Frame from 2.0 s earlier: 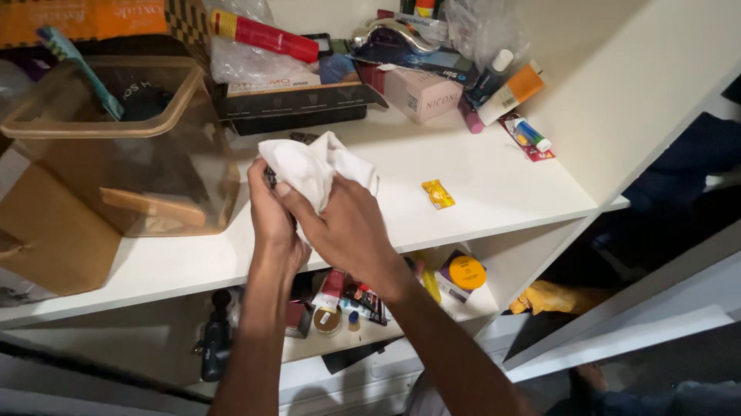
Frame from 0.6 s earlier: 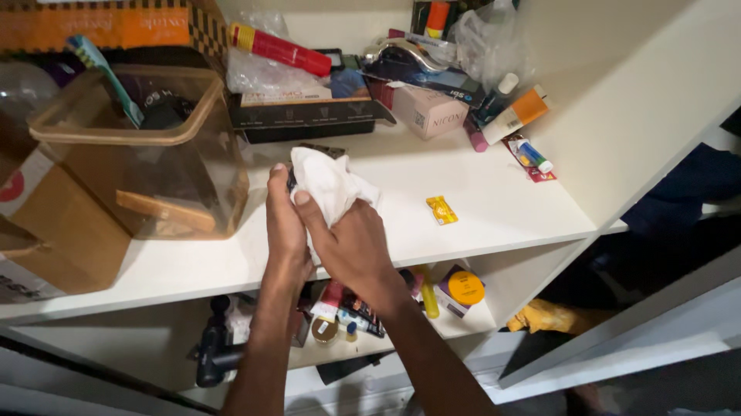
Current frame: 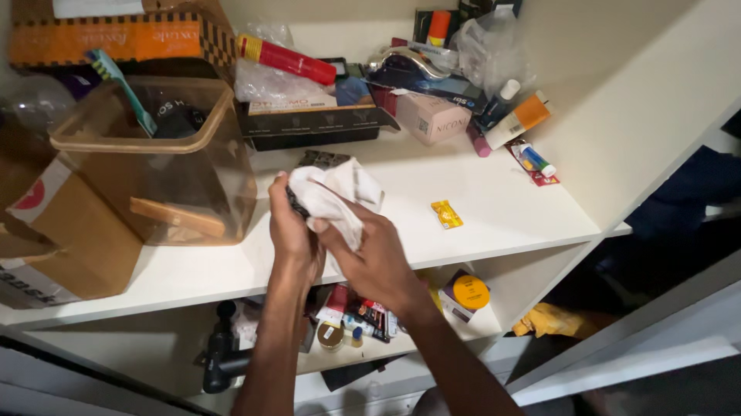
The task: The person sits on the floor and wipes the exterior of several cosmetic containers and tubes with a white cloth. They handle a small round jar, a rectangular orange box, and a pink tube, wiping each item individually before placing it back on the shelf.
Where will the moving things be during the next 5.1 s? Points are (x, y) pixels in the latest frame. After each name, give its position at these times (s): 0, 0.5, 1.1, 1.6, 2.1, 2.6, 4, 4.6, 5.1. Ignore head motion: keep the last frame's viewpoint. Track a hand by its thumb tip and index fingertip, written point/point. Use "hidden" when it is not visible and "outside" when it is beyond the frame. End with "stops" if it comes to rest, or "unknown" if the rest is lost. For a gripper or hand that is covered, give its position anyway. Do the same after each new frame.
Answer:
white cloth: (336, 194) (344, 203) (353, 207) (320, 180) (324, 165) (326, 187) (354, 242) (350, 243) (348, 252)
small round dark jar: (296, 202) (303, 202) (313, 198) hidden hidden hidden (325, 190) (324, 198) (321, 202)
left hand: (281, 178)/(314, 176) (285, 180)/(314, 177) (297, 186)/(319, 183) (294, 180)/(333, 175) (307, 186)/(340, 182) (313, 196)/(338, 189) (312, 183)/(324, 177) (310, 189)/(322, 187) (305, 190)/(320, 191)
right hand: (319, 224)/(315, 195) (327, 231)/(325, 195) (325, 230)/(336, 190) (313, 193)/(318, 165) (322, 173)/(331, 159) (329, 200)/(325, 173) (340, 202)/(335, 183) (338, 199)/(337, 194) (337, 206)/(338, 200)

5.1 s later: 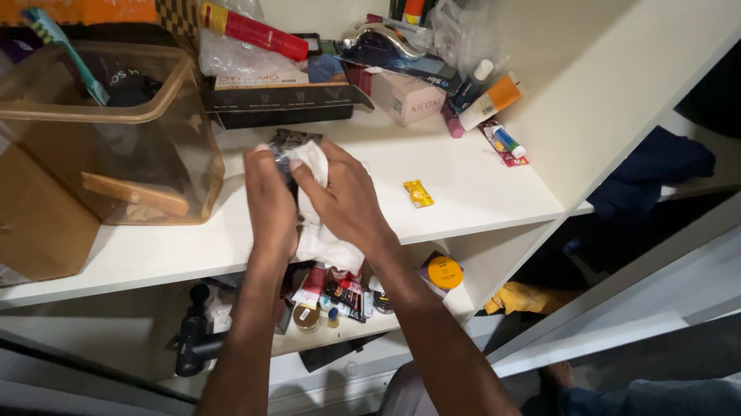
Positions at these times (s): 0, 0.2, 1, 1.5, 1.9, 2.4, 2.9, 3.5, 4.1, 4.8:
white cloth: (313, 217) (311, 215) (315, 218) (314, 218) (321, 202) (316, 209) (319, 204) (319, 216) (326, 204) (317, 211)
small round dark jar: (284, 166) (275, 160) (279, 163) (280, 166) (294, 162) (291, 161) (292, 152) (284, 156) (288, 158) (277, 160)
left hand: (265, 152)/(282, 155) (256, 148)/(277, 153) (256, 152)/(278, 154) (254, 148)/(271, 149) (274, 152)/(284, 144) (272, 149)/(286, 152) (277, 147)/(287, 146) (265, 149)/(285, 151) (264, 145)/(275, 139) (256, 146)/(289, 137)
right hand: (299, 168)/(301, 162) (289, 174)/(293, 167) (294, 165)/(302, 157) (298, 166)/(297, 161) (310, 157)/(301, 152) (306, 160)/(302, 150) (306, 155)/(301, 144) (300, 170)/(302, 167) (315, 152)/(313, 139) (292, 162)/(293, 134)

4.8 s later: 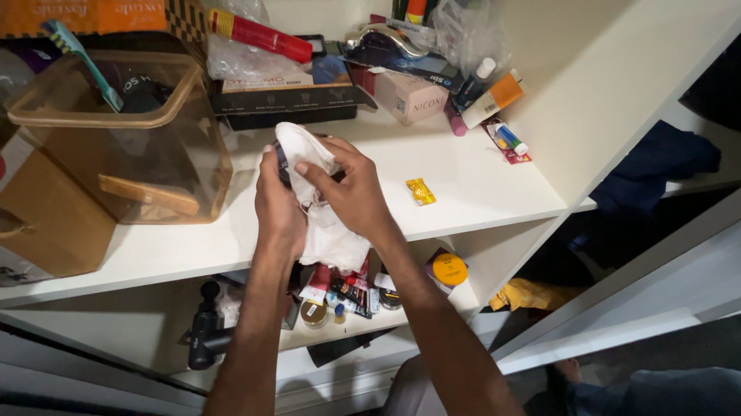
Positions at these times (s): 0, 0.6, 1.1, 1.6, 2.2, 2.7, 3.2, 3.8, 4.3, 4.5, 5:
white cloth: (322, 214) (327, 223) (325, 213) (323, 216) (328, 214) (327, 223) (331, 236) (335, 229) (338, 233) (335, 214) (326, 237)
small round dark jar: (284, 165) (302, 151) (289, 156) (298, 162) (298, 160) (287, 166) (302, 181) (287, 168) (296, 170) (300, 172) (304, 176)
left hand: (264, 152)/(295, 143) (284, 152)/(309, 152) (266, 153)/(285, 154) (286, 154)/(309, 150) (289, 161)/(289, 154) (293, 153)/(312, 154) (288, 154)/(317, 161) (263, 148)/(304, 170) (307, 151)/(302, 163) (276, 146)/(311, 164) (255, 151)/(303, 160)
right hand: (297, 167)/(298, 141) (303, 158)/(308, 142) (321, 147)/(321, 122) (313, 151)/(311, 131) (324, 154)/(324, 144) (319, 159)/(314, 161) (306, 171)/(301, 157) (306, 166)/(296, 163) (318, 162)/(315, 159) (330, 161)/(313, 157) (310, 194)/(303, 179)

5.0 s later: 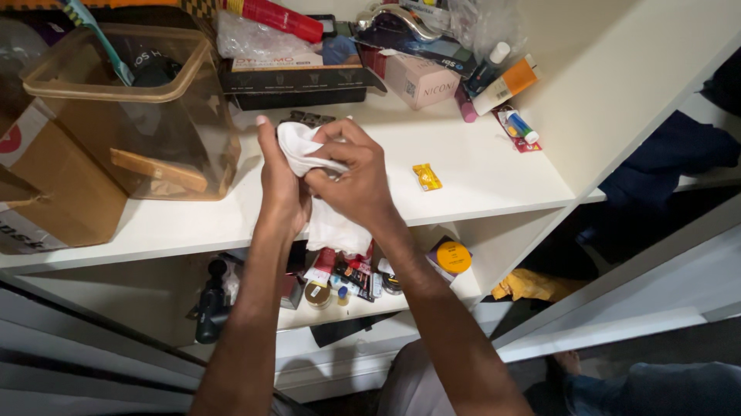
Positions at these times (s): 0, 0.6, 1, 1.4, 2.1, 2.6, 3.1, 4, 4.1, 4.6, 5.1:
small round dark jar: (310, 151) (316, 156) (311, 157) (313, 154) (310, 156) (317, 159) (306, 159) (300, 166) (288, 160) (305, 161) (307, 153)
left hand: (260, 123)/(308, 136) (295, 127)/(321, 142) (319, 151)/(318, 130) (314, 155)/(306, 137) (310, 150)/(304, 132) (313, 156)/(301, 131) (301, 149)/(297, 128) (287, 135)/(304, 135) (267, 139)/(294, 133) (281, 130)/(309, 145) (285, 130)/(308, 141)
right hand: (315, 169)/(308, 154) (339, 142)/(333, 126) (326, 134)/(320, 121) (323, 132)/(316, 130) (315, 136)/(311, 127) (317, 135)/(323, 137) (309, 141)/(313, 135) (311, 145)/(313, 135) (311, 156)/(303, 137) (315, 154)/(310, 133) (322, 145)/(321, 130)

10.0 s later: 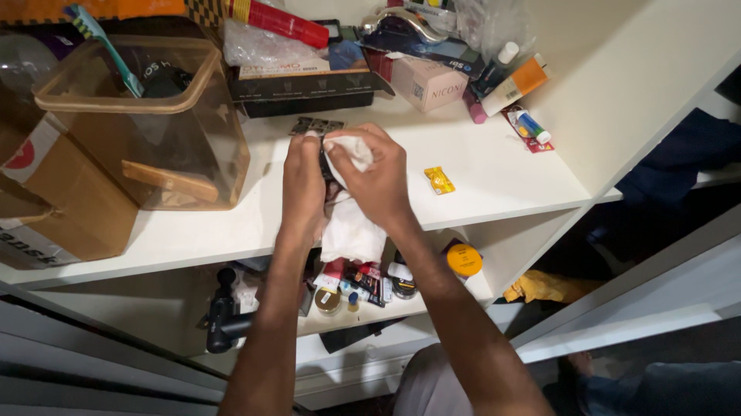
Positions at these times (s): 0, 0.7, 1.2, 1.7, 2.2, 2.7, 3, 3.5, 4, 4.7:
small round dark jar: (325, 159) (304, 152) (298, 152) (311, 154) (317, 152) (323, 155) (324, 155) (326, 155) (322, 152) (303, 147)
left hand: (309, 137)/(326, 140) (280, 134)/(294, 139) (271, 141)/(291, 127) (291, 139)/(303, 123) (305, 139)/(314, 123) (312, 142)/(323, 128) (312, 142)/(325, 126) (312, 142)/(324, 129) (307, 141)/(315, 128) (268, 141)/(320, 149)
right hand: (333, 146)/(329, 137) (329, 159)/(314, 144) (315, 173)/(306, 157) (322, 154)/(316, 141) (325, 157)/(327, 152) (330, 153)/(336, 148) (342, 153)/(348, 140) (343, 144)/(345, 132) (338, 141)/(343, 132) (309, 188)/(309, 168)

